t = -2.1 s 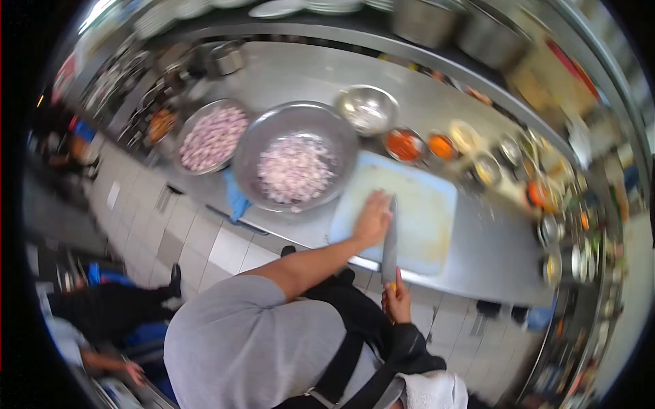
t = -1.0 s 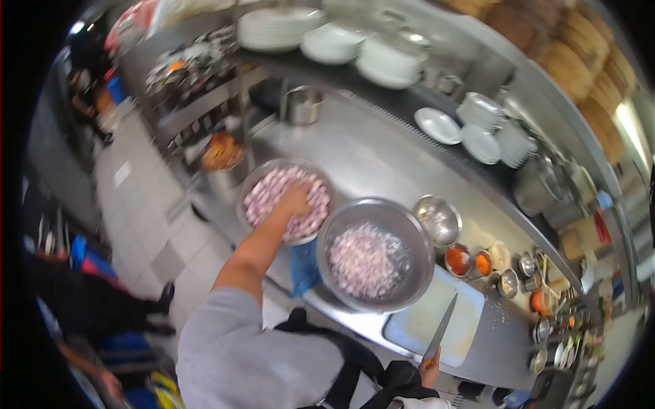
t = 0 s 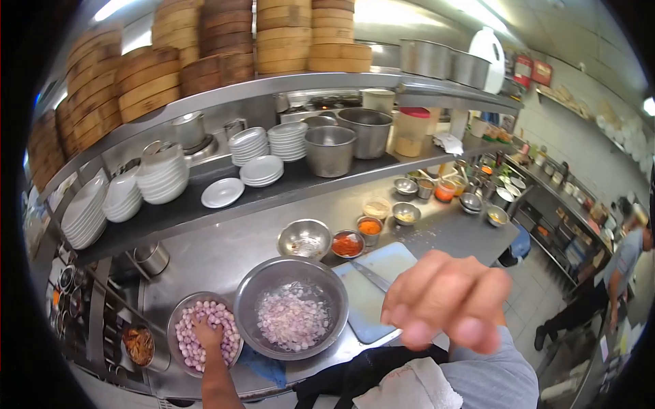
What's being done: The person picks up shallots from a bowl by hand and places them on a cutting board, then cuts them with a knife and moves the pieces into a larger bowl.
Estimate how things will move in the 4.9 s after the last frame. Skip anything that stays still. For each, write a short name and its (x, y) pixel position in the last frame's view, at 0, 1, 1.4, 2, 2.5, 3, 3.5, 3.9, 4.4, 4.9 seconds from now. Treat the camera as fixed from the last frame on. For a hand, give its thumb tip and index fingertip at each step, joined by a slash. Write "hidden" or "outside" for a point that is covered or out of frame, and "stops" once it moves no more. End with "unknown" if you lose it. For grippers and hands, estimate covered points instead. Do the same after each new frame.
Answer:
yellow-handled kitchen knife: (376, 278) (376, 278) (376, 278) (376, 278) (405, 273) (425, 281) (420, 287) (398, 296) (376, 301) (390, 298)
handful of peeled shallots: (204, 321) (199, 321) (198, 319) (188, 325) (363, 310) (372, 299) stops
left hand: (220, 324)/(206, 314) (212, 322)/(204, 312) (210, 319)/(202, 310) (195, 313)/(192, 310) (374, 302)/(368, 299) (384, 294)/(381, 288) (394, 300)/(381, 280) (342, 289)/(337, 277) (230, 347)/(213, 328) (221, 341)/(212, 329)
right hand: (489, 346)/(447, 337) (431, 313)/(383, 294) (415, 344)/(415, 346) (450, 319)/(449, 320) (420, 305)/(411, 291) (433, 310)/(428, 301) (427, 318)/(423, 309) (422, 321)/(419, 315) (416, 325)/(416, 315) (415, 323)/(415, 311)

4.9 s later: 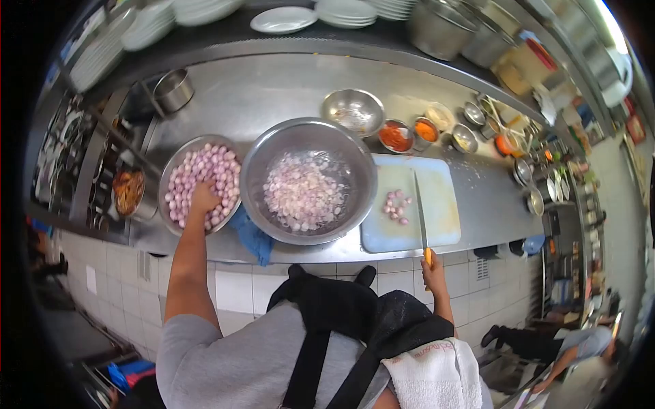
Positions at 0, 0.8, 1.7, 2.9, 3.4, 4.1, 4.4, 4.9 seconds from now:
yellow-handled kitchen knife: (423, 223) (425, 221) (424, 221) (434, 219) (425, 219) (428, 221) (433, 226) (444, 228)
handful of peeled shallots: (207, 188) (200, 188) (209, 186) (303, 156) (393, 190) (398, 192) stops
left hand: (217, 196)/(213, 181) (215, 189)/(214, 179) (221, 198)/(215, 179) (330, 164)/(323, 145) (405, 190)/(406, 183) (383, 166)/(374, 152) (375, 158)/(361, 144) (362, 155)/(350, 145)
right hand: (422, 256)/(428, 244) (427, 259)/(432, 250) (423, 256)/(429, 245) (444, 250)/(444, 240) (437, 250)/(438, 237) (437, 254)/(439, 241) (443, 262)/(444, 249) (456, 262)/(455, 249)

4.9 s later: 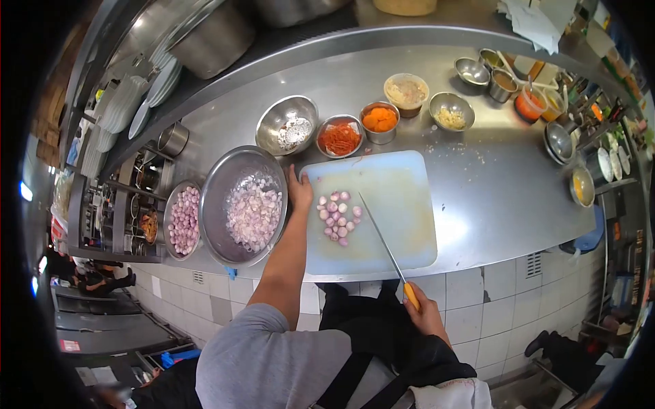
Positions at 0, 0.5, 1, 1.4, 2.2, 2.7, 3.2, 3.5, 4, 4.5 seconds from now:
yellow-handled kitchen knife: (390, 254) (392, 251) (389, 249) (385, 247) (379, 255) (378, 258) (373, 244) (368, 233) (421, 238) (423, 240)
single peeled shallot: hidden hidden hidden hidden hidden hidden (191, 145) (233, 212) (387, 220) (387, 219)
left hand: (303, 170)/(290, 161) (332, 196)/(327, 186) (276, 181)/(278, 172) (215, 149)/(215, 143) (254, 166)/(265, 163) (262, 165)/(271, 163) (196, 146)/(199, 142) (238, 219)/(240, 201) (386, 224)/(392, 208) (390, 221)/(390, 212)
right hand: (404, 299)/(410, 280) (405, 296)/(410, 279) (406, 291)/(410, 275) (398, 292)/(403, 280) (362, 301)/(374, 295) (356, 304)/(371, 299) (355, 293)/(372, 277) (369, 280)/(379, 261) (432, 278)/(438, 267) (432, 278)/(439, 272)

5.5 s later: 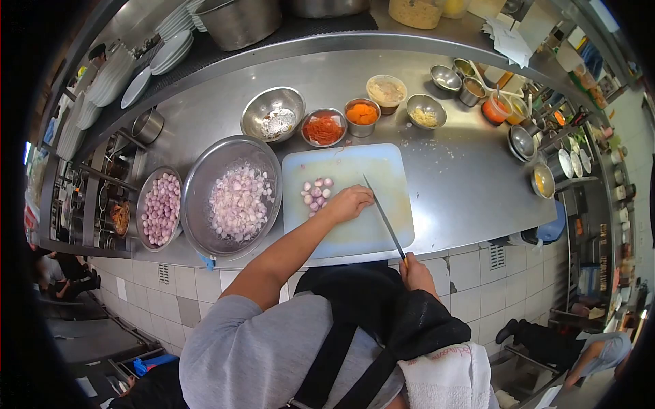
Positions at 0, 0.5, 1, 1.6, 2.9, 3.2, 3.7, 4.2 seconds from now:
right hand: (401, 259)/(408, 258) (405, 255)/(411, 255) (409, 260)/(414, 254) (406, 262)/(406, 239) stops

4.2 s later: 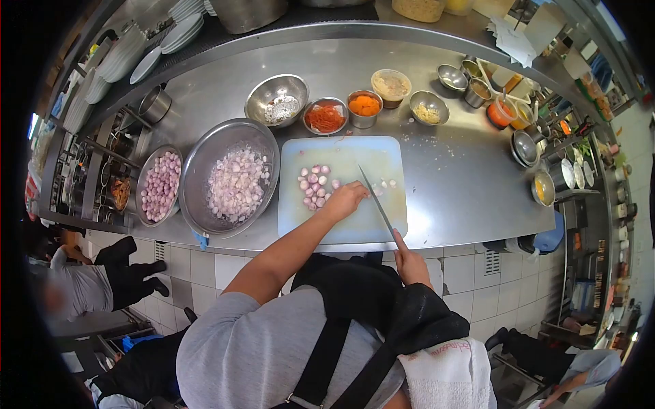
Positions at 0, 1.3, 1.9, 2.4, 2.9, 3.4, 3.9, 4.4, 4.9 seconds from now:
yellow-handled kitchen knife: (382, 211) (380, 213) (380, 215) (376, 226) (382, 217) (381, 216) (379, 212) (382, 215) (377, 211)
left hand: (365, 193)/(367, 193) (362, 194)/(364, 193) (363, 194)/(364, 193) (340, 189)/(341, 181) (362, 197)/(364, 195) (363, 196)/(365, 195) (343, 187)/(343, 179) (360, 197)/(365, 196) (363, 202)/(366, 196)

